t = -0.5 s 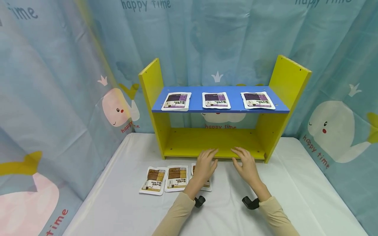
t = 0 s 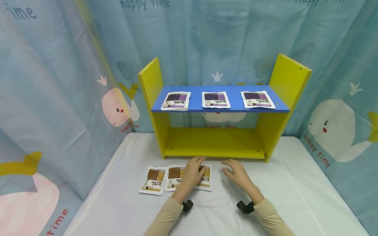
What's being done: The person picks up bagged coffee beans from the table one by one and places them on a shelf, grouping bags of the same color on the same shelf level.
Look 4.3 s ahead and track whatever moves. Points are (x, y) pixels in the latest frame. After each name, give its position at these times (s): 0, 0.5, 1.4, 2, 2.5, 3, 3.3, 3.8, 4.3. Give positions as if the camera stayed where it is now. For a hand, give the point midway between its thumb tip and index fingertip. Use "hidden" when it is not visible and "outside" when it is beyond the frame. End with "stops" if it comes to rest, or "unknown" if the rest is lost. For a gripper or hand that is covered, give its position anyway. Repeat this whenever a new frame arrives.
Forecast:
brown and white coffee bag: (202, 178) (202, 178) (202, 177) (205, 174) (209, 170) (214, 165) (217, 163) (222, 162) (227, 159)
left hand: (202, 163) (197, 168) (193, 176) (196, 175) (200, 173) (204, 170) (207, 170) (212, 168) (218, 166)
right hand: (219, 167) (211, 172) (206, 180) (208, 179) (213, 176) (219, 171) (221, 170) (228, 168) (234, 166)

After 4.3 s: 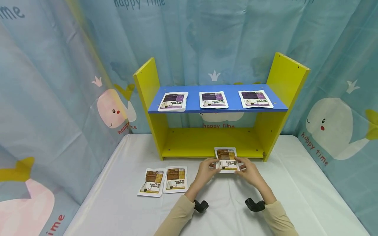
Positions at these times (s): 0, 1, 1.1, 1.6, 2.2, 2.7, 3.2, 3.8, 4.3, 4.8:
brown and white coffee bag: (226, 160) (239, 157) (239, 156) (243, 154) (244, 151) (245, 148) stops
left hand: (217, 166) (230, 165) (231, 164) (234, 161) (236, 158) (237, 155) (237, 152) (233, 155) (223, 160) (213, 166)
right hand: (233, 166) (246, 163) (247, 162) (250, 160) (252, 156) (252, 154) (251, 153) (241, 154) (230, 159) (218, 165)

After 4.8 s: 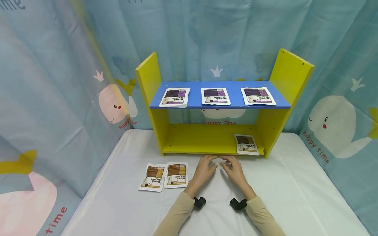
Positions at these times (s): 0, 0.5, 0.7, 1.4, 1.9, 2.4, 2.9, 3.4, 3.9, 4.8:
brown and white coffee bag: (177, 175) (177, 175) (177, 175) (177, 175) (177, 175) (177, 174) (177, 174) (182, 173) (187, 171) (199, 165)
left hand: (214, 162) (204, 165) (201, 167) (185, 170) (174, 173) (173, 175) (175, 176) (177, 176) (179, 175) (189, 170)
right hand: (218, 162) (209, 165) (206, 166) (194, 169) (186, 172) (182, 176) (183, 178) (187, 177) (191, 176) (204, 171)

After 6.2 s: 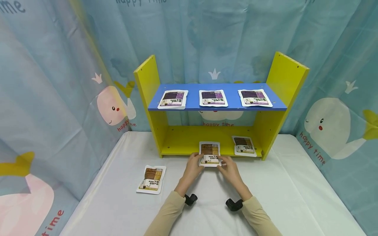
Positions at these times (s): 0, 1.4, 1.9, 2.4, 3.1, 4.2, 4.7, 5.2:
brown and white coffee bag: (210, 154) (213, 146) stops
left hand: (200, 161) (205, 153) (204, 152) (205, 152) (200, 155) (180, 167) (169, 170) (153, 171)
right hand: (214, 163) (217, 153) (217, 153) (217, 152) (211, 155) (188, 168) (177, 175) (165, 182)

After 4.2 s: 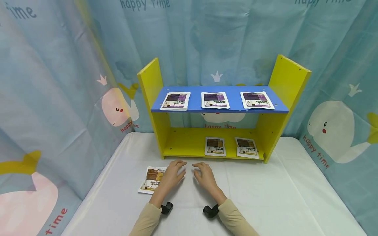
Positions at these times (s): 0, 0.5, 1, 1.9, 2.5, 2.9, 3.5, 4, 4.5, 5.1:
brown and white coffee bag: (153, 180) (153, 180) (153, 180) (155, 180) (161, 178) (166, 173) (173, 166) (178, 162) (182, 155) (183, 150)
left hand: (182, 169) (171, 171) (155, 172) (145, 183) (150, 183) (155, 180) (164, 173) (169, 169) (174, 162) (175, 156)
right hand: (189, 170) (179, 176) (167, 183) (157, 189) (162, 188) (167, 184) (175, 176) (180, 172) (184, 164) (184, 158)

